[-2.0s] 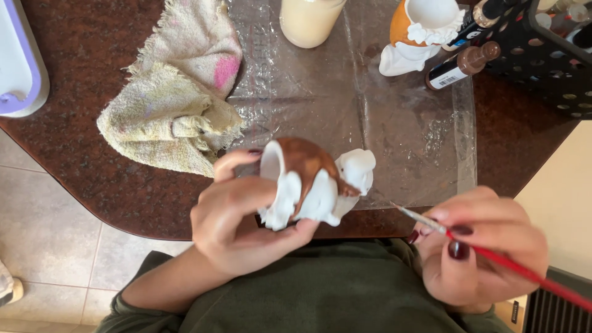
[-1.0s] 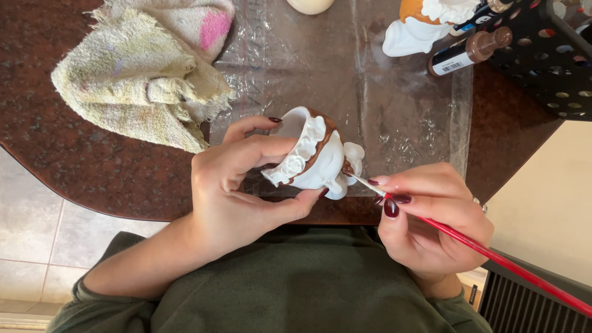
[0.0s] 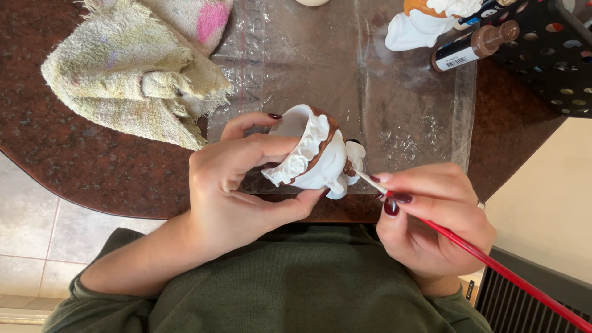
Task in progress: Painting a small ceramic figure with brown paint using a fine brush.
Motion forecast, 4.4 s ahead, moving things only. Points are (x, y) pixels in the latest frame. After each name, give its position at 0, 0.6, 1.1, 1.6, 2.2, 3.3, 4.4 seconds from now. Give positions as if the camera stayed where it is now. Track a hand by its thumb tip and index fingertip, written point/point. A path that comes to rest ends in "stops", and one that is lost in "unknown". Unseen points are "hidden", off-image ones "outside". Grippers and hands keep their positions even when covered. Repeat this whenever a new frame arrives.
white ceramic figure with brown hair: (313, 153) (313, 153) (313, 155) (312, 155) (312, 155) (315, 257) (293, 165)
red fine paintbrush: (474, 252) (479, 247) (478, 255) (476, 256) (480, 256) (559, 208) (456, 178)
left hand: (317, 185)/(303, 147) (318, 186)/(303, 148) (317, 187)/(304, 149) (317, 187)/(304, 149) (316, 190)/(304, 152) (283, 292)/(273, 270) (282, 186)/(297, 155)
right hand: (383, 201)/(410, 197) (398, 199)/(423, 195) (388, 205)/(415, 201) (386, 202)/(413, 198) (392, 208)/(421, 204) (541, 193)/(541, 187) (364, 160)/(380, 159)

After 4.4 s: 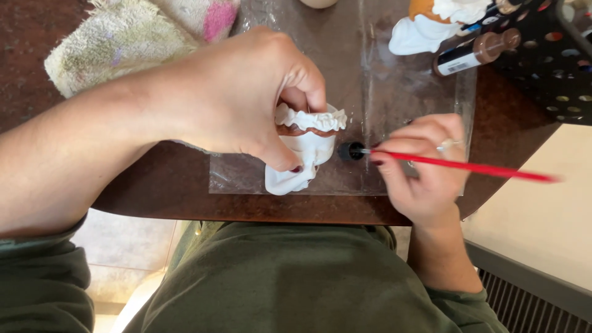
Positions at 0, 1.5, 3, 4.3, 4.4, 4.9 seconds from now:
white ceramic figure with brown hair: (305, 146) (286, 136) (301, 115) (308, 119) (309, 120) (299, 115)
red fine paintbrush: (458, 166) (420, 190) (486, 2) (571, 219) (526, 204) (459, 183)
white ceramic figure with orange hair: (431, 20) (431, 20) outside (426, 2) stops
left hand: (294, 166)/(309, 136) (276, 151)/(289, 122) (286, 132)/(313, 71) (294, 132)/(312, 103) (293, 135)/(312, 109) (287, 134)/(307, 103)
right hand: (369, 149)/(385, 147) (351, 175)/(347, 160) (437, 32)/outside (556, 221)/(522, 198) (461, 199)/(456, 184) (371, 156)/(377, 152)

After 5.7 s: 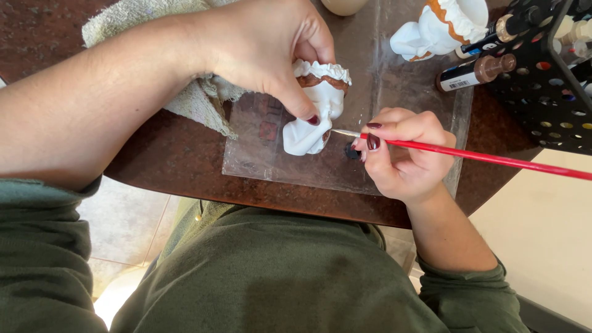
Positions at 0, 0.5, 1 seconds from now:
red fine paintbrush: (462, 154) (451, 166) (428, 189)
right hand: (371, 134)/(382, 131) (367, 140)/(379, 133) (355, 148)/(369, 143)

